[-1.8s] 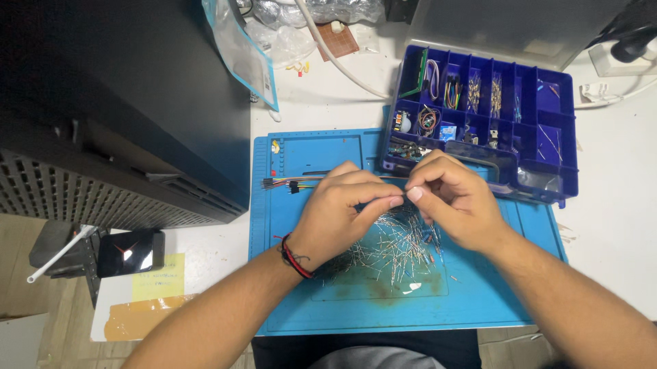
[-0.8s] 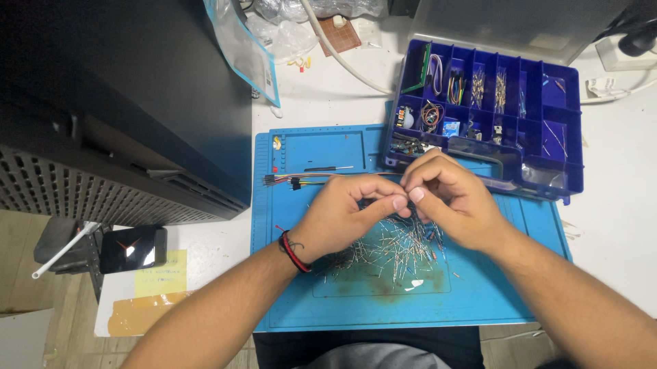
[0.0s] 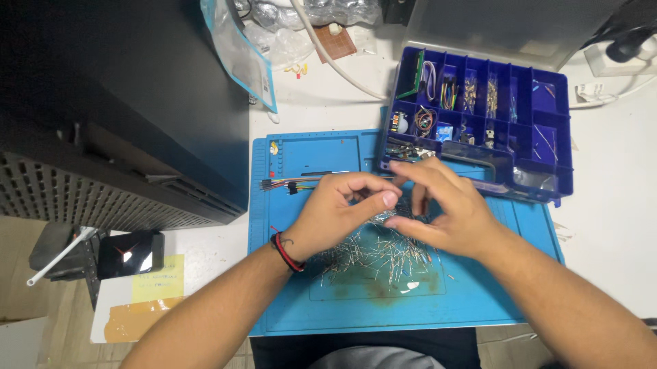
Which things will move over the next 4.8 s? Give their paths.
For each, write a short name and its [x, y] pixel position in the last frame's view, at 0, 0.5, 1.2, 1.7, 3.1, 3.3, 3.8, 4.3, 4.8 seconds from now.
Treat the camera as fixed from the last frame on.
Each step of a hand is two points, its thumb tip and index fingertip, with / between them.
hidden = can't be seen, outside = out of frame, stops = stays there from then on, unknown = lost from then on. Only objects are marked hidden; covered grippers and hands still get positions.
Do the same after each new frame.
left hand: [394, 197]/[400, 189] [374, 176]/[388, 178] [366, 169]/[380, 177] [365, 167]/[379, 178] [368, 171]/[381, 184] stops
right hand: [389, 218]/[394, 166] [481, 120]/[531, 65] [563, 88]/[640, 21] [517, 86]/[513, 70] [497, 87]/[497, 74] [496, 84]/[501, 73] [490, 94]/[492, 81] [498, 84]/[501, 81] [504, 80]/[501, 78]

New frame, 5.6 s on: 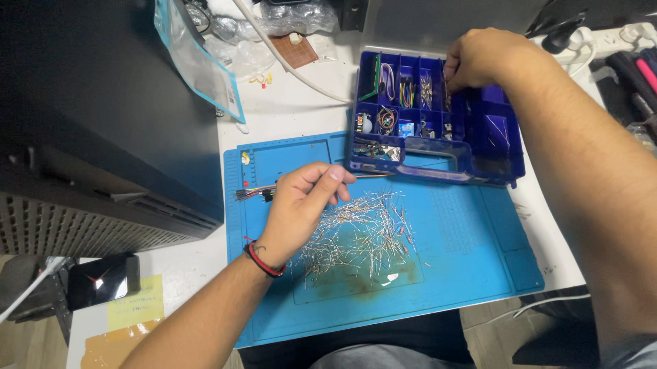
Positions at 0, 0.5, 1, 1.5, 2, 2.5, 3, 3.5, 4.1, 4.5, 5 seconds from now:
small resistor with wire leads: hidden hidden hidden [447, 76] hidden hidden hidden [483, 66] [485, 74] hidden hidden
left hand: [339, 171]/[354, 184] [340, 171]/[355, 184] [339, 171]/[355, 184] [340, 171]/[356, 185] [341, 172]/[356, 186] [342, 173]/[356, 186] [343, 172]/[357, 187] [343, 171]/[357, 185] [339, 168]/[353, 182] [283, 145]/[300, 179] [265, 141]/[291, 170]
right hand: [450, 93]/[450, 84] [451, 82]/[448, 71] [447, 91]/[448, 83] [446, 74]/[452, 74] [444, 84]/[456, 66] [447, 80]/[460, 76] [448, 70]/[482, 59] [481, 73]/[496, 58] [493, 75]/[501, 74] [366, 201]/[369, 191] [344, 226]/[342, 207]

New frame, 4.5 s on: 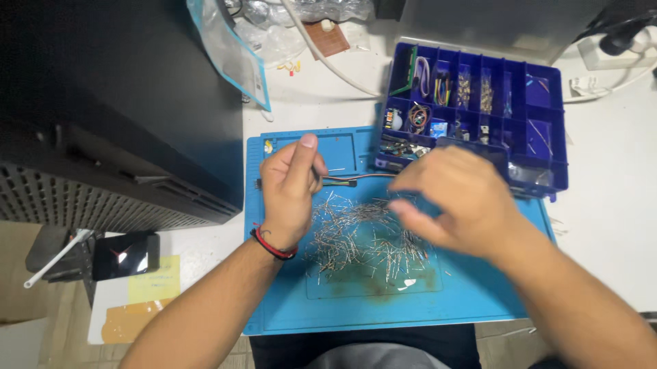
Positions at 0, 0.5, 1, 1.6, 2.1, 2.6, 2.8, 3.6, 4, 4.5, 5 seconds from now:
small blue resistor with wire leads: hidden hidden [362, 216] [393, 195] [390, 188] [389, 192] [390, 191] [392, 187] [391, 187] [391, 190] [396, 189]
left hand: [308, 138]/[323, 175] [291, 132]/[314, 164] [313, 139]/[331, 175] [387, 199]/[388, 175] [379, 189]/[383, 184] [382, 192]/[386, 187] [382, 192]/[386, 189] [378, 186]/[380, 184] [379, 186]/[379, 183] [384, 188]/[382, 183] [385, 191]/[396, 187]
right hand: [390, 204]/[395, 194] [363, 226]/[363, 206] [364, 215]/[365, 213] [382, 198]/[383, 194] [392, 192]/[400, 181] [389, 192]/[392, 190] [393, 190]/[395, 190] [396, 186]/[399, 185] stops

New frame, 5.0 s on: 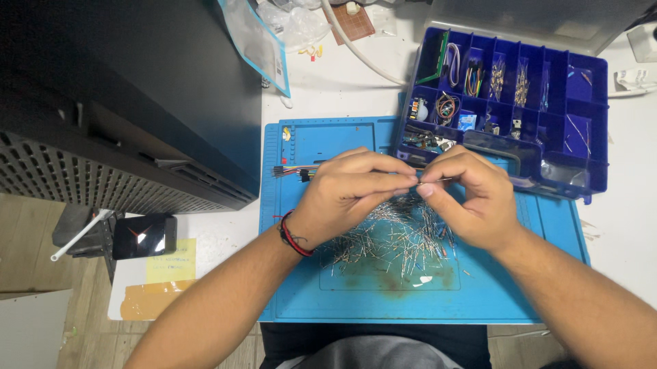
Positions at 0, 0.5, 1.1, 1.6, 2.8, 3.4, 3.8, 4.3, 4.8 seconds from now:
small blue resistor with wire leads: [418, 183] [417, 184] [416, 185] [412, 184] [414, 179] [504, 100] hidden hidden hidden
left hand: [406, 185]/[418, 182] [405, 185]/[418, 183] [406, 185]/[417, 183] [400, 183]/[414, 181] [399, 180]/[405, 179] [388, 165]/[391, 147] [368, 154]/[371, 134] [302, 130]/[324, 130] [314, 132]/[331, 129]
right hand: [419, 184]/[424, 181] [418, 186]/[424, 183] [416, 189]/[425, 185] [416, 183]/[421, 184] [423, 178]/[424, 178] [512, 100]/[525, 110] [527, 87]/[559, 72] [371, 232]/[374, 201] [385, 215]/[383, 208]

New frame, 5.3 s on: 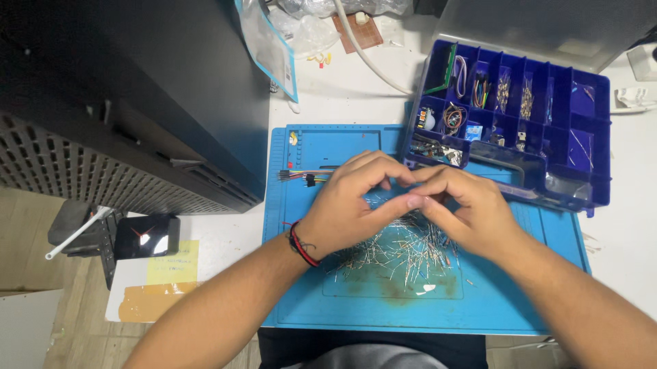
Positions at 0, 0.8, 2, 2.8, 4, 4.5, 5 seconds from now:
small resistor with wire leads: [415, 193] [380, 217] [374, 248] [420, 193] stops
left hand: [417, 199]/[415, 180] [301, 174]/[390, 118] [346, 219]/[391, 125] [419, 195]/[422, 185] [419, 195]/[422, 180] [419, 194]/[416, 191] [420, 197]/[423, 191]
right hand: [412, 199]/[410, 195] [386, 221]/[383, 215] [372, 241]/[390, 249] [424, 189]/[422, 192] [426, 187]/[430, 189] [426, 189]/[424, 192] [427, 189]/[430, 184]

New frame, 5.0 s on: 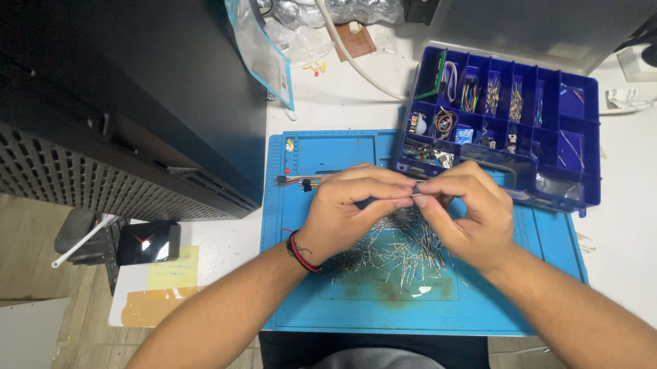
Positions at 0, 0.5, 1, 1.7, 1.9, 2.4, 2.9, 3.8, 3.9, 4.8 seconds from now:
small resistor with wire leads: [415, 195] [412, 186] [410, 187] [409, 191] [407, 189] [410, 189] [409, 196] [411, 193] [411, 193] [413, 181]
left hand: [410, 200]/[412, 193] [407, 191]/[413, 183] [405, 192]/[405, 185] [395, 183]/[404, 187] [386, 182]/[402, 184] [398, 186]/[405, 183] [402, 193]/[406, 190] [403, 195]/[412, 193] [402, 195]/[413, 191] [401, 183]/[409, 180]
right hand: [418, 191]/[421, 187] [417, 183]/[417, 178] [417, 188]/[419, 180] [421, 186]/[418, 187] [421, 184]/[420, 188] [418, 188]/[427, 177] [418, 191]/[415, 192] [419, 187]/[417, 191] [419, 185]/[417, 189] [424, 186]/[424, 163]

